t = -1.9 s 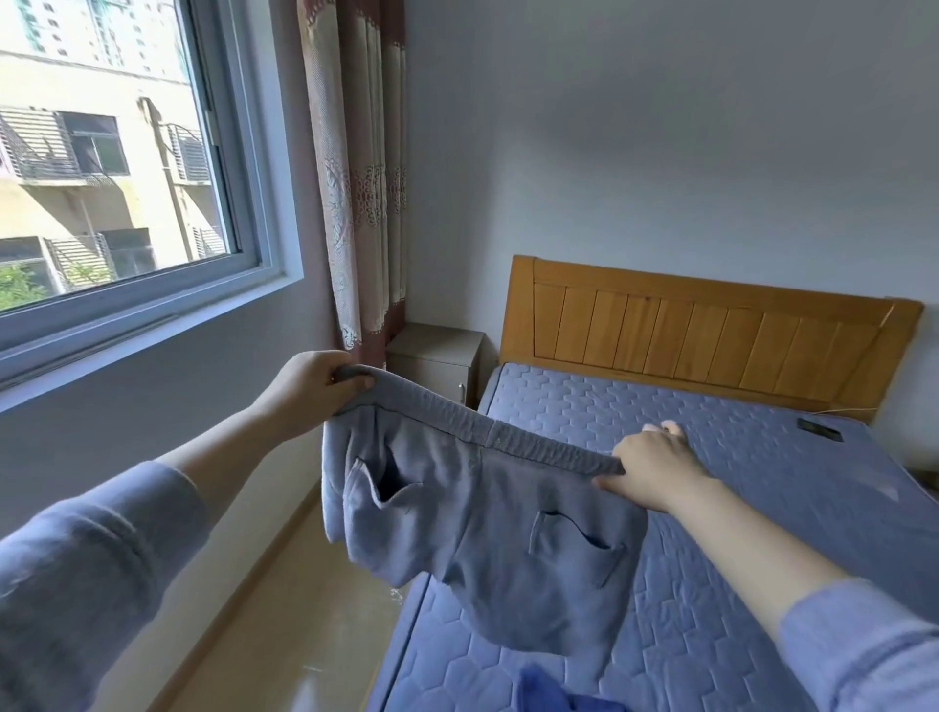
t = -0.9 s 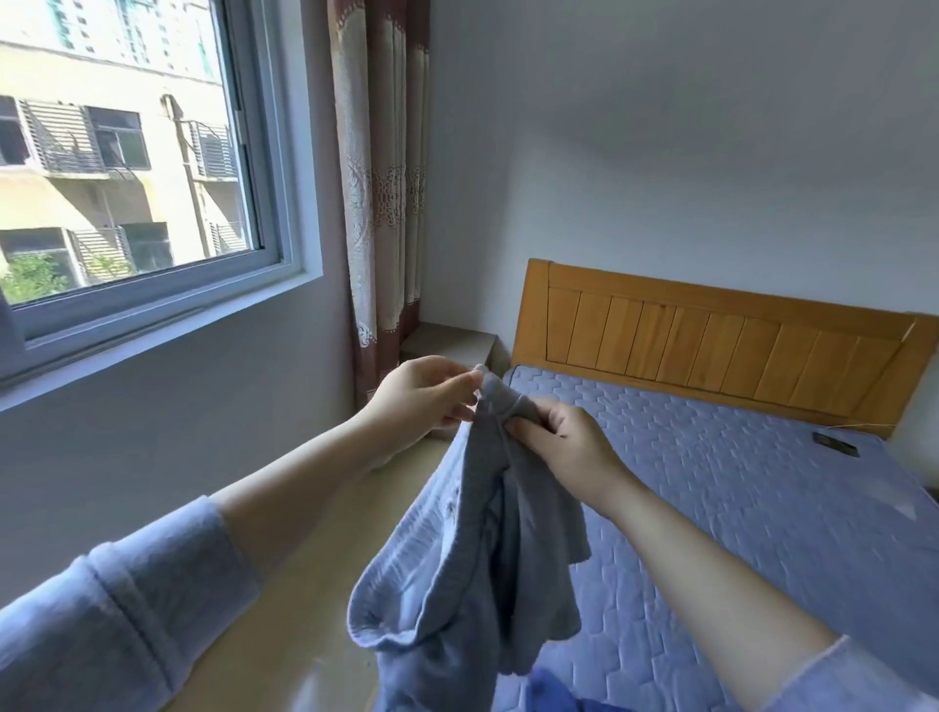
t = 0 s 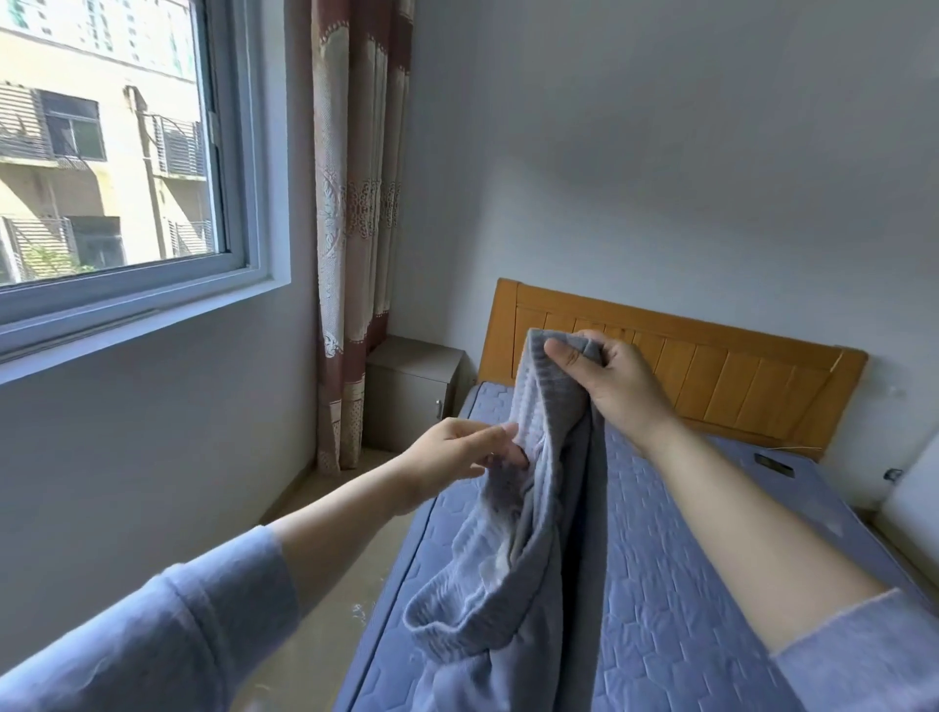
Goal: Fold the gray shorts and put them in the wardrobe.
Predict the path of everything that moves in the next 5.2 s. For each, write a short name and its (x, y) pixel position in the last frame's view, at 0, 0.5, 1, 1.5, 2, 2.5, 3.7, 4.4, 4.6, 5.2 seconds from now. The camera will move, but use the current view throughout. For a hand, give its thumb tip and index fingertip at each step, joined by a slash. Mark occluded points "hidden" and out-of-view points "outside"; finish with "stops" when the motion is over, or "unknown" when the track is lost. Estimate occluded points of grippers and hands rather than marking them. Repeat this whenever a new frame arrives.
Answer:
gray shorts: (525, 543) (541, 497) (524, 525) (499, 543) (459, 547) (448, 543) (480, 605) (415, 608) (415, 612) (418, 619)
left hand: (522, 435)/(521, 473) (520, 511)/(516, 498) (432, 457)/(399, 468) (378, 438)/(353, 438) (341, 398)/(312, 414) (350, 412)/(317, 417) (443, 453)/(448, 462) (455, 464)/(460, 468) (440, 461)/(442, 474) (440, 460)/(450, 468)
right hand: (544, 345)/(549, 362) (609, 286)/(618, 325) (675, 324)/(667, 356) (637, 390)/(638, 369) (562, 507)/(559, 491) (610, 469)/(630, 471) (556, 473)/(554, 478) (487, 472)/(492, 465) (469, 489)/(460, 465) (450, 481)/(453, 478)

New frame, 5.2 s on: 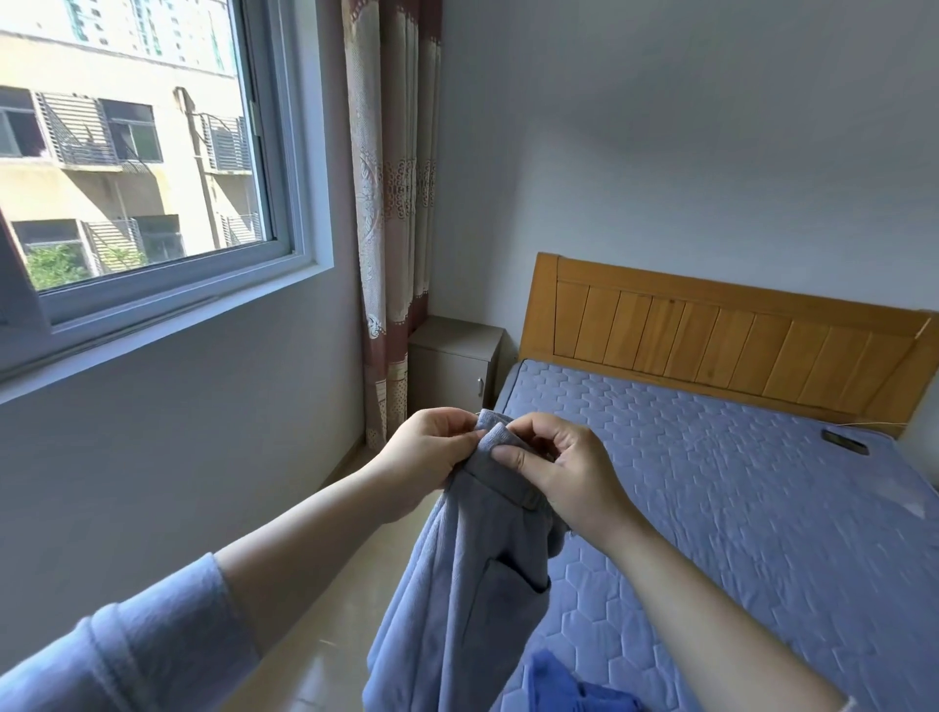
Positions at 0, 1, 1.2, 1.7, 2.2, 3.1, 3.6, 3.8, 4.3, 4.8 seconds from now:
gray shorts: (467, 580) (464, 574) (503, 559) (477, 550) (507, 576) (433, 482) (438, 511) (443, 508) (537, 665) outside
left hand: (484, 430)/(493, 438) (415, 455)/(423, 448) (411, 465)/(435, 442) (432, 436)/(436, 422) (481, 494)/(473, 451) (441, 397)/(441, 367) (457, 421)/(459, 393) (458, 426)/(459, 403) (455, 556)/(449, 550) outside
right hand: (494, 449)/(497, 446) (535, 504)/(554, 504) (539, 480)/(551, 442) (563, 479)/(577, 465) (490, 457)/(486, 422) (537, 523)/(549, 552) (526, 584)/(516, 619) (542, 579)/(547, 586) (691, 653)/(687, 642) outside

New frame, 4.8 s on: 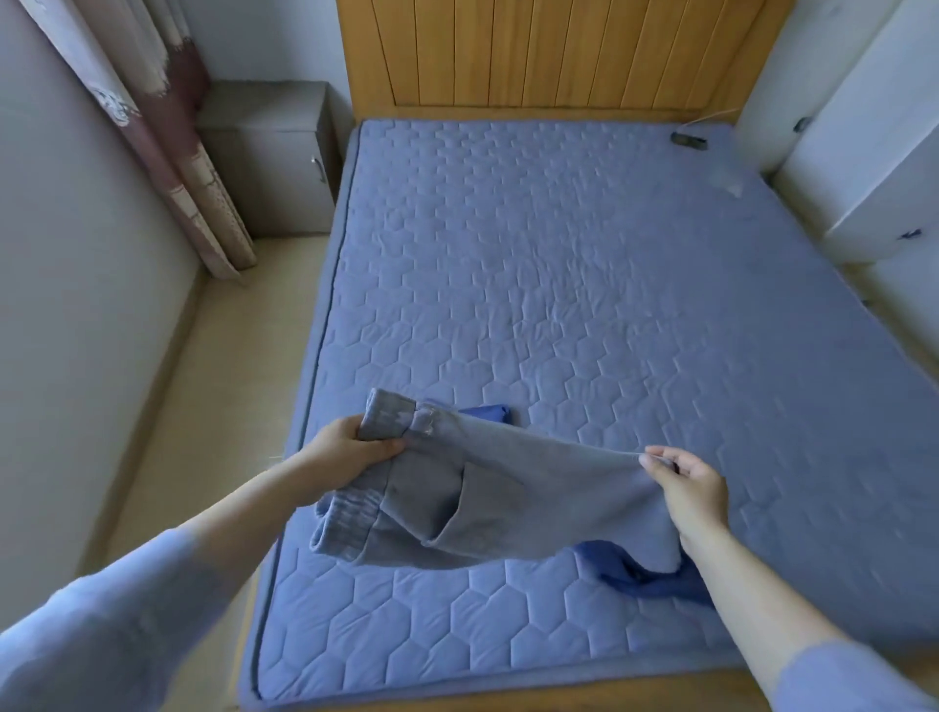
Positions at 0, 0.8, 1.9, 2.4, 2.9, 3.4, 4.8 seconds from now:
gray shorts: (491, 492) (378, 573) (371, 547) (364, 546) (365, 515) (418, 518) (410, 531)
left hand: (410, 444)/(402, 442) (297, 585)/(293, 574) (285, 597)/(262, 604) (281, 584)/(259, 560) (337, 542)/(322, 513) (417, 530)/(423, 529) (381, 522)/(371, 518)
right hand: (641, 458)/(644, 452) (465, 472)/(465, 470) (362, 555)/(359, 540) (351, 566)/(367, 555) (400, 536)/(398, 533) (472, 529)/(472, 532) (439, 527)/(442, 506)

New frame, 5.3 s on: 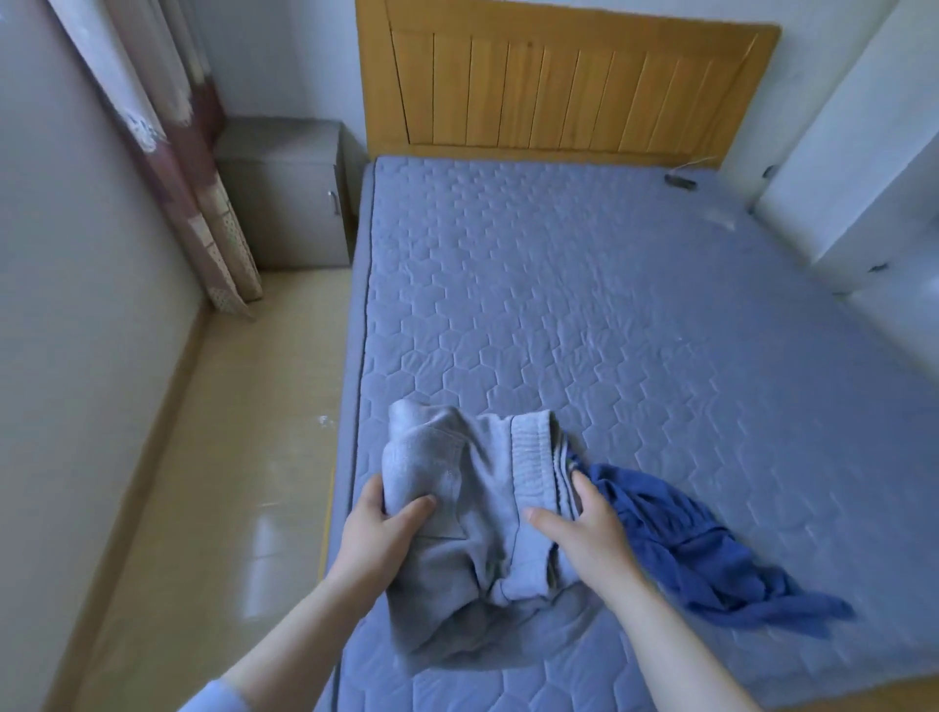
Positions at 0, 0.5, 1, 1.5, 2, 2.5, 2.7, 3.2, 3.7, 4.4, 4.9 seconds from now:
gray shorts: (481, 536) (805, 538) hidden hidden hidden hidden hidden hidden hidden hidden outside
left hand: (430, 496)/(415, 479) (692, 345)/(645, 286) unknown
right hand: (526, 511)/(536, 480) outside unknown

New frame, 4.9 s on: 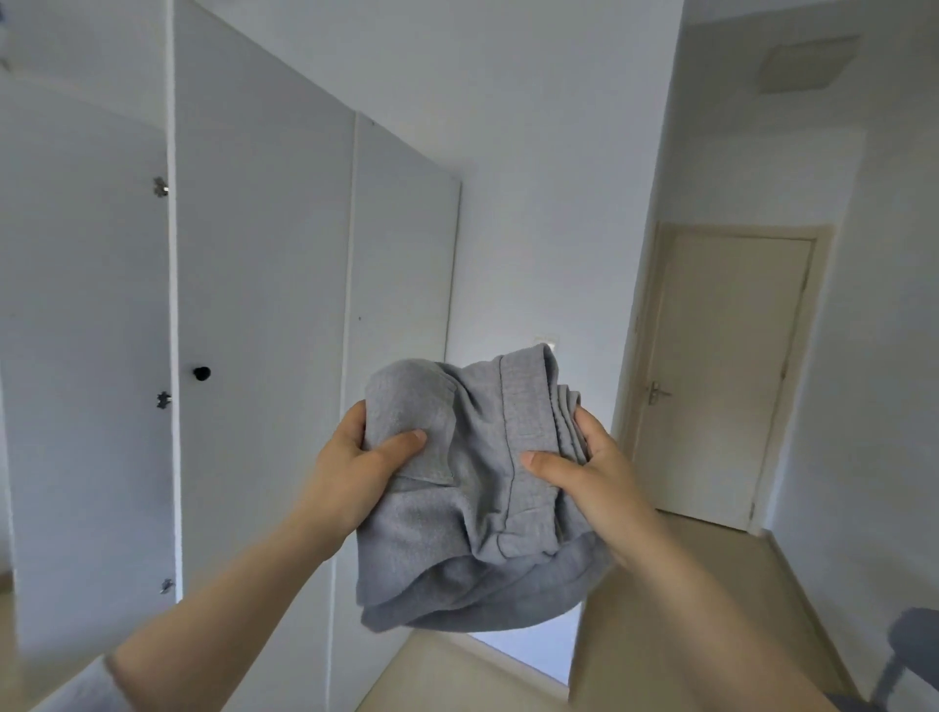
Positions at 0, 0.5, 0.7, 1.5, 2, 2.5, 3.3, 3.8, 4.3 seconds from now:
gray shorts: (474, 492) (343, 448) (251, 446) (2, 389) outside outside (123, 306) (164, 298) (231, 281)
left hand: (421, 426)/(398, 401) (292, 407)/(269, 390) (195, 405)/(169, 389) outside outside outside (98, 283)/(98, 277) (153, 275)/(159, 266) (217, 260)/(230, 253)
right hand: (522, 452)/(537, 399) (379, 411)/(380, 375) (289, 407)/(290, 375) (38, 356)/(50, 325) (1, 334)/(11, 312) (23, 314)/(35, 293) (141, 293)/(147, 277) (173, 283)/(180, 267) (240, 269)/(243, 254)

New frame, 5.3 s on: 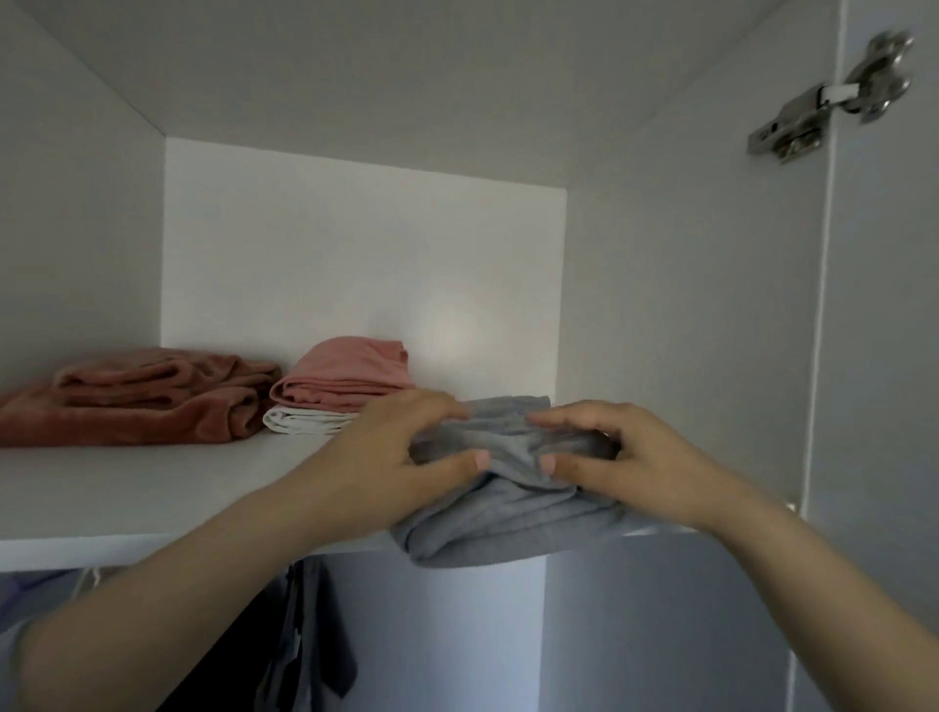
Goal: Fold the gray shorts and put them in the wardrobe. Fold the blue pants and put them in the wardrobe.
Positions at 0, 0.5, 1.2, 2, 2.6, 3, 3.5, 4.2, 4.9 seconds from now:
gray shorts: (506, 482) (501, 481) (508, 453) (509, 417) (488, 404) (484, 401) (485, 398) (460, 404) (460, 404)
left hand: (489, 458)/(485, 408) (458, 529)/(427, 525) (471, 490)/(486, 456) (481, 435)/(475, 426) (484, 417)/(465, 419) (480, 417)/(468, 415) (485, 425)/(478, 408) (491, 476)/(496, 446) outside/(882, 662)
right hand: (539, 464)/(524, 419) (595, 451)/(583, 459) (605, 485)/(581, 460) (554, 440)/(545, 423) (524, 421)/(520, 414) (520, 419)/(516, 410) (526, 419)/(527, 390) (554, 465)/(568, 436) outside

